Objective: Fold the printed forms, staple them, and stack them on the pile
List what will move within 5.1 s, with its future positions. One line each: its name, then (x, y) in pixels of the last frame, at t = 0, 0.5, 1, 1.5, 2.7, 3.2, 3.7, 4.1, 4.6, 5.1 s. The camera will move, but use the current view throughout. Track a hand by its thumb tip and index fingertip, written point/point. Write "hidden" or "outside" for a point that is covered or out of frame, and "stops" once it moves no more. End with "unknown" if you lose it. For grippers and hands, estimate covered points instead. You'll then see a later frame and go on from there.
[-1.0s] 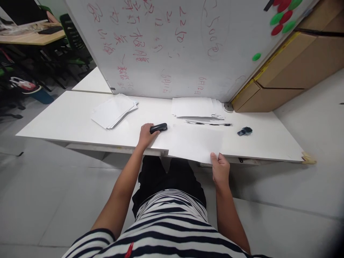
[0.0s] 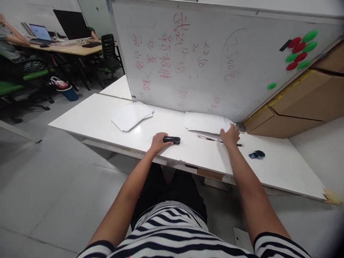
white paper forms: (131, 117) (131, 117) (134, 113) (133, 114) (178, 55) (161, 119) (192, 165) (194, 161) (191, 165) (194, 165)
left hand: (171, 142)/(168, 137) (152, 126)/(150, 122) (137, 123)/(137, 121) (135, 124)/(136, 124) (151, 64)/(156, 46) (149, 114)/(147, 109) (193, 184)/(193, 164) (181, 156)/(179, 154) (186, 183)/(189, 167) (178, 165)/(173, 148)
right hand: (221, 129)/(229, 124) (216, 146)/(222, 142) (216, 146)/(223, 142) (216, 146)/(223, 142) (220, 152)/(208, 146) (199, 174)/(196, 174) (201, 171)/(197, 170) (201, 170)/(198, 172) (208, 173)/(198, 169) (204, 174)/(201, 168)

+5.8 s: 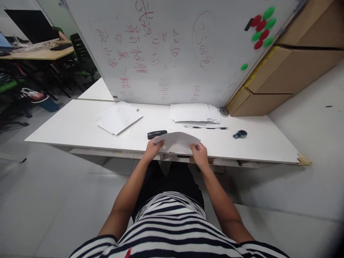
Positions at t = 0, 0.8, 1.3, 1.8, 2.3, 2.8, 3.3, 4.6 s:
white paper forms: (177, 142) (190, 145) (186, 146) (186, 149) (182, 148) (182, 146) (182, 148) (192, 150)
left hand: (165, 140)/(165, 139) (164, 139)/(162, 132) (164, 140)/(161, 135) (164, 140)/(161, 136) (164, 137)/(163, 134) (176, 128)/(173, 125) (175, 129)/(171, 123) (155, 131)/(153, 139)
right hand: (192, 143)/(190, 142) (204, 153)/(202, 152) (199, 156)/(197, 155) (198, 156)/(198, 155) (194, 155)/(193, 155) (196, 155)/(194, 153) (195, 155)/(194, 154) (210, 162)/(207, 163)

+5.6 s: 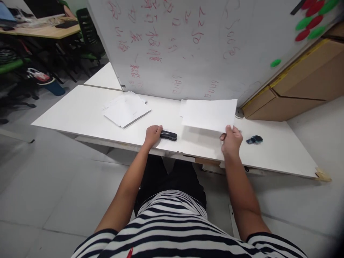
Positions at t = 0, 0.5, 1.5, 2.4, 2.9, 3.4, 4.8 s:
white paper forms: (210, 115) (203, 111) stops
white paper forms: (126, 110) (126, 110) (125, 109) (200, 151) (204, 150) (206, 153) (196, 139)
left hand: (162, 126)/(163, 131) (161, 126)/(163, 126) (131, 120)/(131, 120) (189, 159)/(191, 154) (191, 151)/(193, 146) (201, 161)/(200, 159) (181, 142)/(179, 140)
right hand: (228, 124)/(225, 127) (213, 131)/(222, 124) (195, 148)/(199, 141) (216, 161)/(209, 162) (213, 164)/(208, 166) (207, 165)/(203, 168) (207, 149)/(204, 145)

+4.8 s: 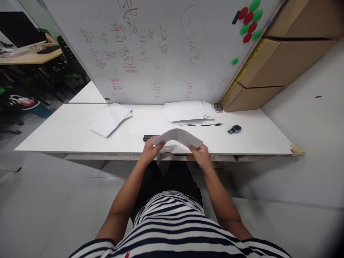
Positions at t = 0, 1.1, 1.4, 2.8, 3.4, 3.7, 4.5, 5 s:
white paper forms: (178, 138) (188, 146) (185, 148) (175, 148) (176, 148) (175, 149) (190, 143) (192, 142)
left hand: (165, 143)/(164, 142) (162, 143)/(159, 133) (157, 141)/(154, 137) (152, 134)/(154, 133) (169, 129)/(164, 123) (165, 124)/(162, 122) (154, 139)/(152, 137) (135, 134)/(137, 130)
right hand: (189, 145)/(188, 143) (200, 154)/(199, 155) (196, 157)/(197, 158) (187, 155)/(187, 155) (187, 157)/(187, 158) (187, 157)/(186, 157) (203, 153)/(203, 151) (205, 152)/(205, 152)

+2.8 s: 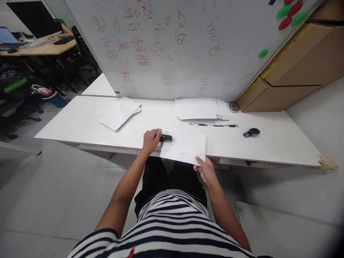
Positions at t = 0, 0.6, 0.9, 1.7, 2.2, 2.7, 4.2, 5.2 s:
white paper forms: (184, 148) (185, 147) (184, 149) (201, 144) (204, 143) (196, 145) (197, 110) (197, 109)
left hand: (161, 131)/(162, 130) (178, 126)/(173, 119) (175, 121)/(172, 118) (162, 136)/(160, 133) (144, 129)/(146, 125) (147, 133)/(152, 129) (161, 137)/(158, 133) (120, 123)/(122, 123)
right hand: (197, 156)/(196, 155) (196, 158)/(195, 158) (196, 157)/(195, 157) (215, 156)/(214, 153) (217, 155)/(216, 154) (211, 155)/(209, 154) (212, 122)/(219, 116) (200, 143)/(202, 136)

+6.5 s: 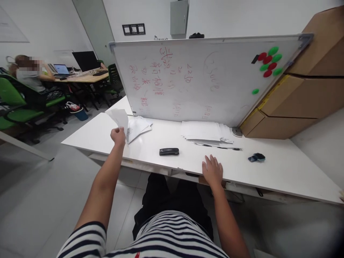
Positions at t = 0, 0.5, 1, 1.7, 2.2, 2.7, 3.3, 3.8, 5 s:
white paper forms: (118, 120) (146, 129) (197, 165) (182, 149) (193, 166) (188, 173) (186, 152) (194, 158) (192, 163)
left hand: (123, 128)/(122, 129) (149, 136)/(148, 137) (188, 177)/(189, 178) (165, 152)/(163, 153) (182, 177)/(183, 175) (173, 171)/(166, 159) (173, 155)/(173, 153) (174, 158)/(173, 156) (176, 157)/(173, 150)
right hand: (205, 162)/(207, 156) (204, 162)/(204, 158) (221, 176)/(210, 173) (211, 178)/(208, 182) (215, 176)/(203, 179) (202, 179)/(199, 176) (192, 159)/(192, 156) (205, 169)/(205, 168) (202, 171)/(202, 172)

